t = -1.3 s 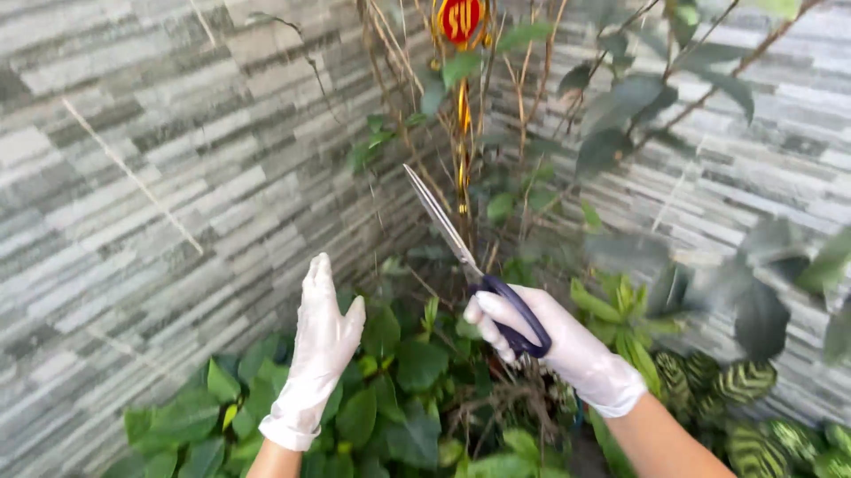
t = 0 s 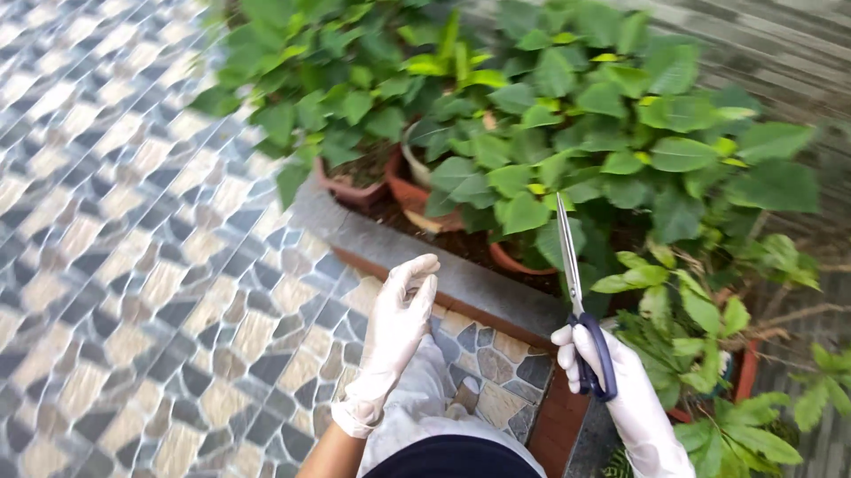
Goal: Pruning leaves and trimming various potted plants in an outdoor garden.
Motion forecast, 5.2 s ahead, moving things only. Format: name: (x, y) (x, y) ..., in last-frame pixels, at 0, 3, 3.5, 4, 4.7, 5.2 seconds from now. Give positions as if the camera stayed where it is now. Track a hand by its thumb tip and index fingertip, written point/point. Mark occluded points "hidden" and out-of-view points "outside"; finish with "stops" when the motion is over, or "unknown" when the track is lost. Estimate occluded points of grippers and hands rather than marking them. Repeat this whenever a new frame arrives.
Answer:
scissors with dark blue handles: (577, 305) outside outside outside outside outside
right hand: (580, 331)/(559, 339) outside outside outside outside unknown

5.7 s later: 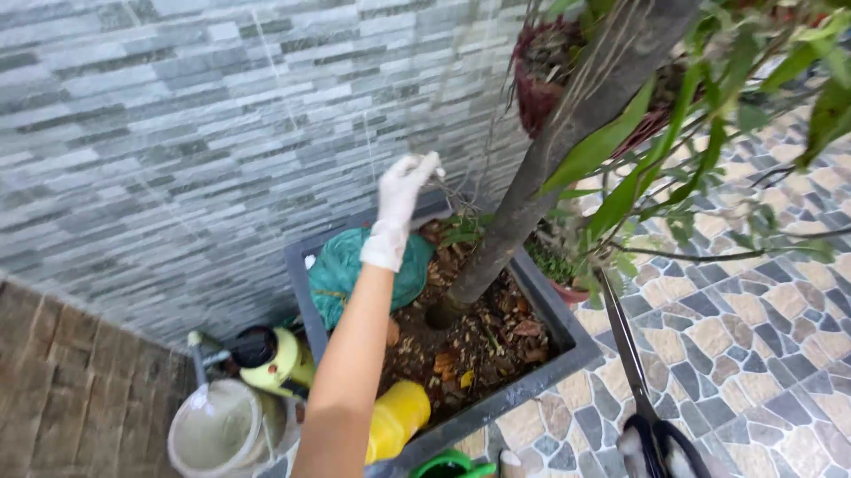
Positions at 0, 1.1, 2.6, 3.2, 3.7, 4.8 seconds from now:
scissors with dark blue handles: (644, 402) (513, 399) (549, 333) (515, 256) (535, 260) hidden
bunch of thin aerial roots: (445, 166) (368, 311) (369, 284) (360, 317) (320, 340) (424, 266)
left hand: (438, 161)/(440, 167) (350, 261)/(364, 264) (369, 276)/(362, 243) (368, 307)/(359, 271) (306, 328)/(324, 309) (416, 280)/(416, 273)
right hand: (687, 452)/(644, 441) (525, 450)/(526, 411) (567, 370)/(510, 351) (534, 289)/(507, 315) (531, 308)/(544, 337) unknown

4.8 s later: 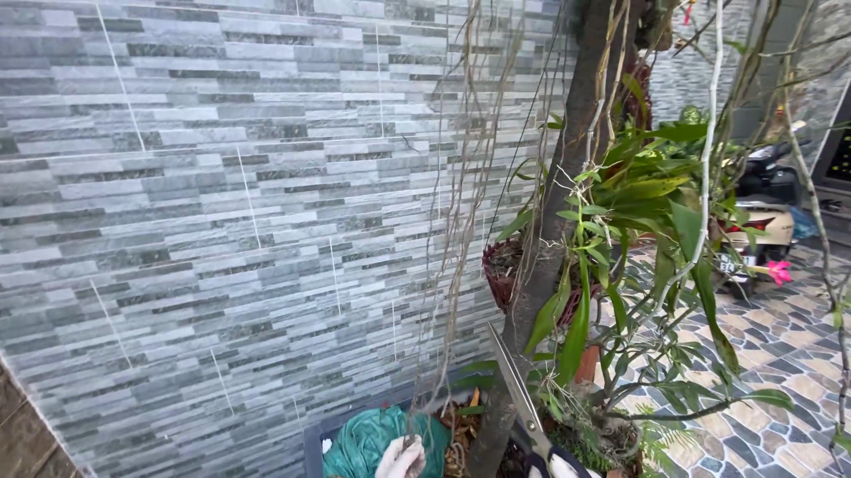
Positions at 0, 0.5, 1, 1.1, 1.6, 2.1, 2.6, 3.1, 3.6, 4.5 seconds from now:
bunch of thin aerial roots: (423, 405) (454, 333) (485, 259) (485, 259) hidden hidden hidden hidden hidden hidden

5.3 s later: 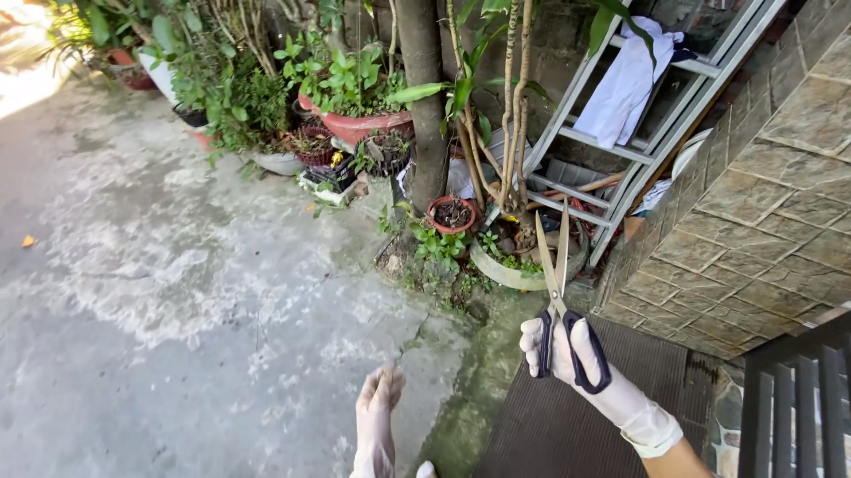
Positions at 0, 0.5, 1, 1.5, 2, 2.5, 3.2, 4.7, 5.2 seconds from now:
scissors with dark blue handles: (557, 299) (552, 173) (560, 86) (550, 48) outside (556, 38) (533, 34) (529, 139) (514, 74)
narrow dark green leaf: hidden outside outside (489, 21) (477, 39) (474, 22) (446, 25) outside (457, 10)
left hand: (387, 377)/(393, 368) (460, 128)/(470, 126) (491, 6)/(495, 13) (474, 66)/(476, 64) (467, 80)/(470, 78) (447, 57)/(451, 55) (431, 54)/(433, 57) outside (466, 22)/(467, 26)
right hand: (586, 323)/(528, 328) (573, 183)/(537, 206) (582, 91)/(553, 119) (572, 48)/(555, 74) outside/(571, 6) (613, 31)/(604, 55) (537, 57)/(554, 67) (531, 147)/(520, 163) (520, 89)/(501, 101)

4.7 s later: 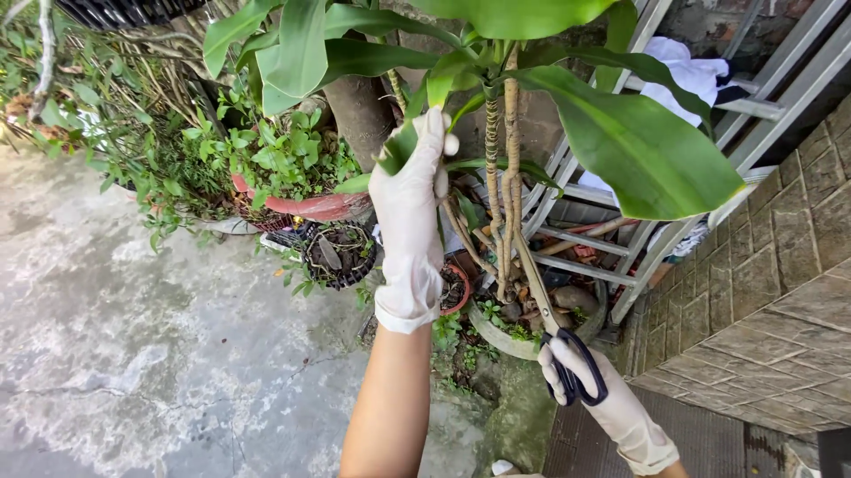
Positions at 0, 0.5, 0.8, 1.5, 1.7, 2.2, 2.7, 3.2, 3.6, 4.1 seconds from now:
scissors with dark blue handles: (549, 319) (519, 272) (491, 237) (482, 309) (450, 320) (380, 283) (351, 211) (347, 226) (348, 241) (339, 251)
narrow dark green leaf: (398, 149) (392, 209) (404, 211) (362, 319) (344, 352) (281, 329) (300, 183) (294, 161) (282, 180) (290, 186)
light green leaf with pale tip: (444, 82) (445, 130) (453, 126) (450, 76) (450, 76) hidden hidden hidden hidden hidden
left hand: (429, 123)/(444, 126) (418, 190)/(421, 193) (429, 192)/(429, 191) (312, 277)/(320, 285) (290, 296)/(294, 311) (239, 266)/(250, 261) (247, 119)/(273, 115) (255, 102)/(253, 112) (257, 113)/(258, 133) (267, 109)/(287, 113)
right hand: (556, 342)/(538, 359) (537, 318)/(500, 312) (507, 265)/(496, 284) (497, 330)/(490, 349) (461, 347)/(456, 357) (381, 325)/(375, 317) (350, 244)/(345, 238) (336, 255)/(340, 250) (332, 267)/(339, 263) (324, 281)/(330, 274)

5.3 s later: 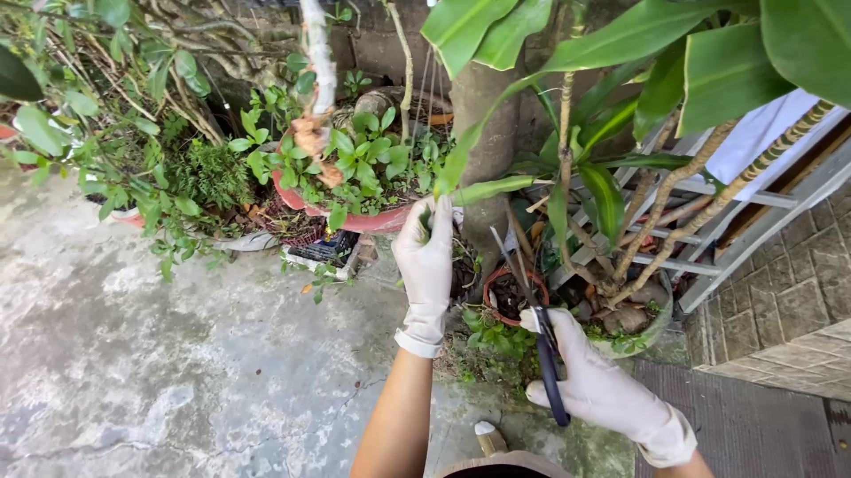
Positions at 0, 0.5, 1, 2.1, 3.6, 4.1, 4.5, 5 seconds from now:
scissors with dark blue handles: (536, 308) (486, 268) (490, 287) (410, 372) (32, 305) outside outside outside
narrow dark green leaf: (425, 226) (409, 260) (406, 233) (321, 377) (41, 380) outside outside outside
long green leaf's dry pale tip: (440, 190) (431, 218) (442, 223) (287, 328) (4, 345) outside outside outside
left hand: (445, 204)/(449, 202) (437, 233)/(436, 226) (428, 212)/(433, 233) (298, 337)/(299, 323) (27, 355)/(40, 340) outside outside outside
right hand: (527, 385)/(533, 310) (483, 307)/(477, 304) (483, 329)/(485, 328) (422, 423)/(419, 402) (50, 340)/(42, 327) outside outside outside

